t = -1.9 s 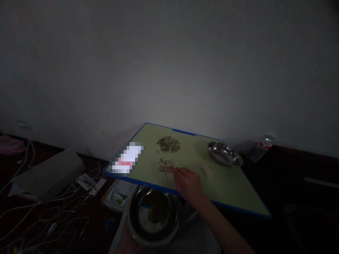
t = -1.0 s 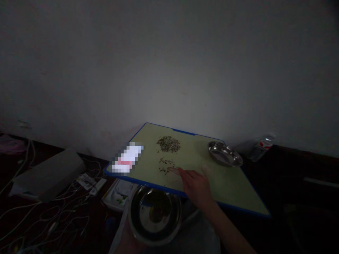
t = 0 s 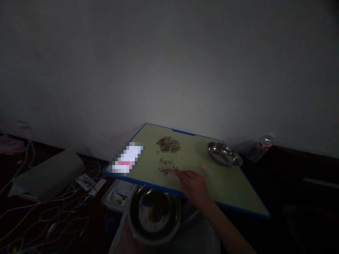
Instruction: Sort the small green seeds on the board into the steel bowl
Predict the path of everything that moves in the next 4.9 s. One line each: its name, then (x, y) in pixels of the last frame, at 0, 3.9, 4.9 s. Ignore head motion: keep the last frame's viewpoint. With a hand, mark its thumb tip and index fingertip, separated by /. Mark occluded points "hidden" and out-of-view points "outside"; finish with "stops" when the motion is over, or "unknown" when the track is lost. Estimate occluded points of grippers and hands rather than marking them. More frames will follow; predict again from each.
left hand: (133, 199)/(147, 195) (140, 195)/(147, 189) unknown
right hand: (183, 177)/(173, 171) (178, 181)/(171, 172) (173, 174)/(167, 169)

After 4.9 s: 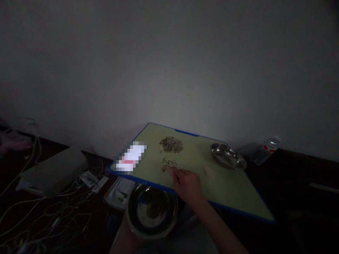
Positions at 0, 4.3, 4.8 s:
translucent pink plastic spoon: (169, 169) (181, 176) (177, 186)
right hand: (176, 174)/(170, 170) (189, 176)/(181, 174) (189, 189)/(178, 184)

